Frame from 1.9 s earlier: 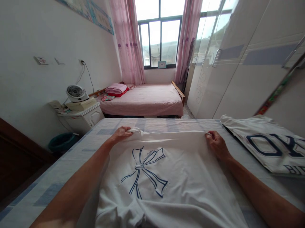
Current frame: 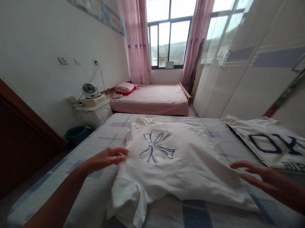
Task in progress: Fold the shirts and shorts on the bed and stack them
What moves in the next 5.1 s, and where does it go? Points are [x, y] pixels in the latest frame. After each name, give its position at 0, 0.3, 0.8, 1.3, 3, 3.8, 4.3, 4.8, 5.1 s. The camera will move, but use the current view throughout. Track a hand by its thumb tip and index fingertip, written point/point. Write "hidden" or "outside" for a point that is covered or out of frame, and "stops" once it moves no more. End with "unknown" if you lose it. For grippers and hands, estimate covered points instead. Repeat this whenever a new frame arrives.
white T-shirt with navy bow print: [174, 158] [172, 158] [170, 157] [171, 156] [170, 153] [171, 110] [172, 139] [173, 136] [171, 143]
left hand: [124, 161]/[130, 155] [129, 133]/[125, 137] [132, 127]/[135, 128] [124, 129]/[122, 127] [118, 129]/[110, 123] [125, 86]/[121, 80] [127, 137]/[128, 131] [123, 143]/[125, 130] [127, 158]/[128, 145]
right hand: [240, 174]/[234, 165] [198, 136]/[195, 130] [196, 140]/[193, 136] [195, 140]/[193, 135] unknown

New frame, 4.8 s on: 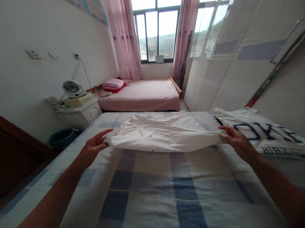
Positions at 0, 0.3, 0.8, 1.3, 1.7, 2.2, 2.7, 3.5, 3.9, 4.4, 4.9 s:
white T-shirt with navy bow print: [164, 133] [164, 140] [164, 141] [163, 141] [164, 141] [163, 140] [162, 139] [165, 136] [162, 138] stops
left hand: [112, 146]/[113, 132] [117, 161]/[119, 147] [121, 160]/[122, 148] [123, 154]/[126, 151] [123, 148]/[124, 141] [141, 165]/[143, 151] [124, 147]/[126, 143] [123, 139]/[124, 132] [129, 159]/[130, 147] [108, 172]/[117, 167] [126, 137]/[126, 137]
right hand: [219, 136]/[216, 130] [216, 145]/[213, 139] [214, 142]/[211, 138] [209, 138]/[205, 133] [208, 133]/[205, 128] [190, 142]/[186, 134] [197, 139]/[193, 135] [203, 128]/[203, 125] [193, 140]/[191, 133] [194, 140]/[191, 133] [167, 142]/[163, 135]

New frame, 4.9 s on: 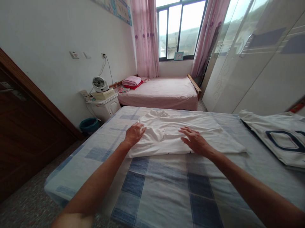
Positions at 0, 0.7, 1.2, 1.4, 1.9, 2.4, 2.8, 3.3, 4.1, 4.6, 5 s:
white T-shirt with navy bow print: [176, 133] [178, 132] [178, 131] [179, 131] [181, 131] [179, 133] [179, 132] [178, 133] [179, 131] [175, 137] [176, 140]
left hand: [145, 128]/[144, 129] [142, 128]/[144, 127] [146, 144]/[150, 144] [150, 147]/[151, 138] [150, 148]/[149, 137] [146, 132]/[152, 124] [145, 148]/[145, 150] [142, 136]/[142, 137] [151, 148]/[149, 136] [144, 117]/[144, 116] [150, 117]/[147, 116]
right hand: [183, 138]/[180, 132] [171, 141]/[168, 135] [155, 128]/[157, 128] [154, 128]/[155, 129] [161, 128]/[162, 129] [160, 130]/[158, 131] [164, 143]/[162, 144] [168, 136]/[163, 134] [162, 143]/[164, 133] [207, 115]/[204, 115] unknown

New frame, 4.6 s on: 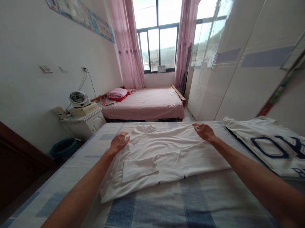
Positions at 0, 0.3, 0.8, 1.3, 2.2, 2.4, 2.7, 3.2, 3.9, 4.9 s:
white T-shirt with navy bow print: [166, 155] [168, 157] [168, 157] [171, 158] [169, 161] [171, 161] stops
left hand: [129, 136]/[129, 134] [136, 134]/[132, 133] [138, 130]/[136, 132] [134, 146]/[135, 149] [136, 164]/[136, 166] [138, 165]/[139, 165] [138, 164]/[141, 156] [132, 161]/[136, 152] [138, 169]/[137, 158] [117, 161]/[114, 159]

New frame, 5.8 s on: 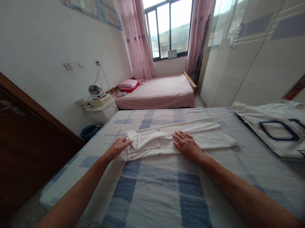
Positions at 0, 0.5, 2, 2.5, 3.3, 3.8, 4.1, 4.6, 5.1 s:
white T-shirt with navy bow print: [173, 139] [173, 140] [198, 135] [199, 132] [201, 133] [196, 135] [196, 136] [199, 135] [202, 138]
left hand: [134, 142]/[132, 143] [139, 142]/[137, 144] [186, 130]/[185, 125] [198, 147]/[197, 137] [193, 140]/[194, 141] [191, 144]/[179, 129] [181, 129]/[173, 123] [186, 138]/[183, 131] [194, 139]/[190, 133]
right hand: [174, 143]/[172, 136] [174, 143]/[172, 136] [212, 122]/[208, 122] [217, 132]/[217, 134] [227, 127]/[226, 126] [196, 124]/[197, 119] [205, 122]/[205, 117] [201, 147]/[199, 149] [203, 145]/[198, 144]

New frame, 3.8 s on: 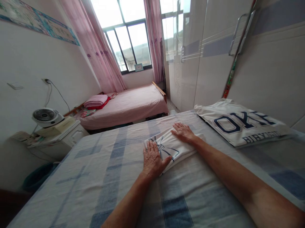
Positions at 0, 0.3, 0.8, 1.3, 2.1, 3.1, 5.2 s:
white T-shirt with navy bow print: [173, 144] [172, 146] [174, 146] [176, 151] [219, 162] [247, 119] [242, 122]
left hand: [170, 156]/[155, 143] [157, 144]/[148, 138] [163, 154]/[159, 145] [169, 156]/[164, 148] [198, 157]/[215, 163] [235, 143]/[234, 140] [143, 153]/[144, 148]
right hand: [170, 132]/[170, 127] [176, 130]/[176, 124] [177, 161]/[177, 163] [179, 158]/[174, 158] [239, 158]/[231, 152] [279, 110]/[276, 108] [262, 123]/[267, 127]

